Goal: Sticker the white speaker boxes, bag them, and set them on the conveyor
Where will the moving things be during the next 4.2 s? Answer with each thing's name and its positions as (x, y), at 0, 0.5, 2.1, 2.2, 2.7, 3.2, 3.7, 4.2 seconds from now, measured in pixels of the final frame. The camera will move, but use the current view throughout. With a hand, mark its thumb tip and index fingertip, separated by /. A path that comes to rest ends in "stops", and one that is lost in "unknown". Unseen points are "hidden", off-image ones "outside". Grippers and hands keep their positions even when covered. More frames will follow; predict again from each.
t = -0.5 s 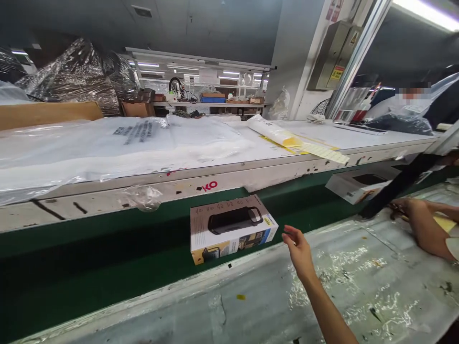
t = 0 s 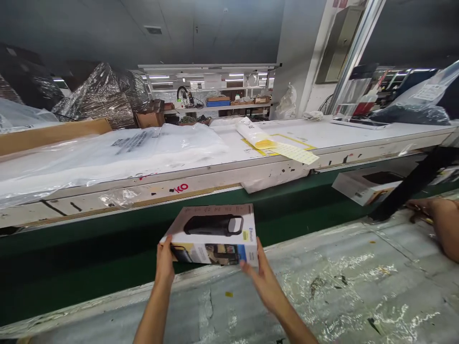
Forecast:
white speaker box: (212, 235) (201, 317) (225, 281) (218, 268) stops
left hand: (172, 235)/(172, 237) (137, 297)/(137, 294) (158, 257)/(165, 247) (155, 247)/(164, 240) (312, 155)/(284, 149) (296, 166)/(282, 151) (321, 164)/(289, 143) (313, 163)/(289, 144)
right hand: (246, 258)/(258, 237) (284, 336)/(274, 338) (341, 244)/(331, 234) (347, 216)/(344, 207) (306, 165)/(305, 165) (316, 162)/(312, 159) (310, 161)/(309, 160) (304, 160)/(298, 159)

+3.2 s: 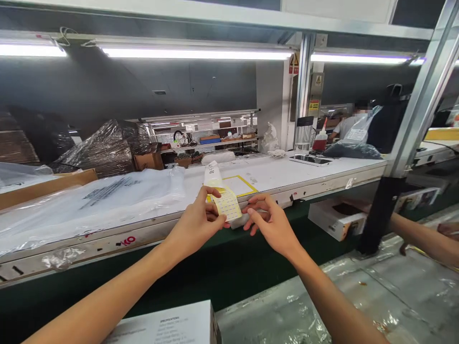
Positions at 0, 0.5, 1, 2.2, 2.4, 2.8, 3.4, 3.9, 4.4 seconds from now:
white speaker box: (169, 330) (169, 330) (169, 330) (169, 330) (169, 330) outside outside outside outside
small sticker: hidden hidden hidden (225, 252) (151, 340) outside outside outside outside
left hand: (228, 215)/(219, 201) (242, 214)/(227, 192) (238, 213)/(228, 193) outside/(132, 271) unknown
right hand: (248, 209)/(250, 204) (240, 209)/(244, 207) (238, 207)/(237, 205) (222, 249)/(229, 253) outside outside outside outside outside

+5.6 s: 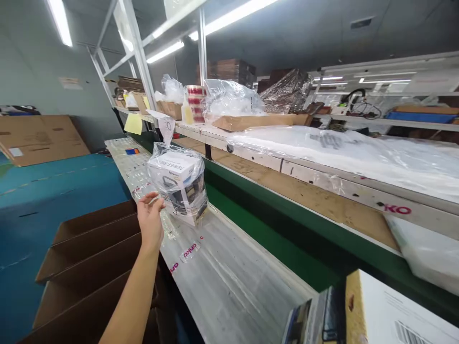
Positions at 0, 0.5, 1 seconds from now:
white speaker box in clear bag: (179, 183) (183, 183) (179, 197)
left hand: (163, 197)/(153, 195) (161, 158)/(158, 161) (155, 164)/(155, 165)

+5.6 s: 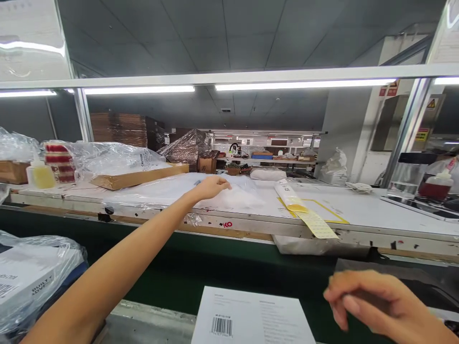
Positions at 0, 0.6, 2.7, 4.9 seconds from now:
clear plastic bag: (197, 194) (211, 194) hidden hidden
left hand: (230, 184)/(230, 191) (200, 181)/(196, 182) unknown
right hand: (344, 288)/(330, 292) (260, 199)/(254, 201) unknown

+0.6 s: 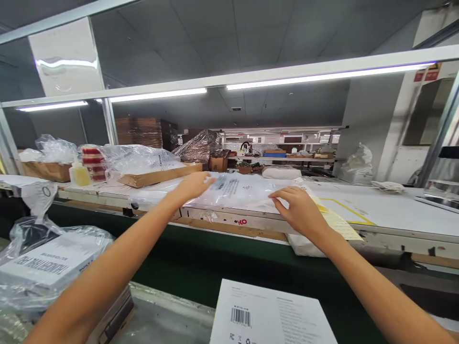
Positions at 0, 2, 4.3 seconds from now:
left hand: (215, 179)/(211, 180) outside unknown

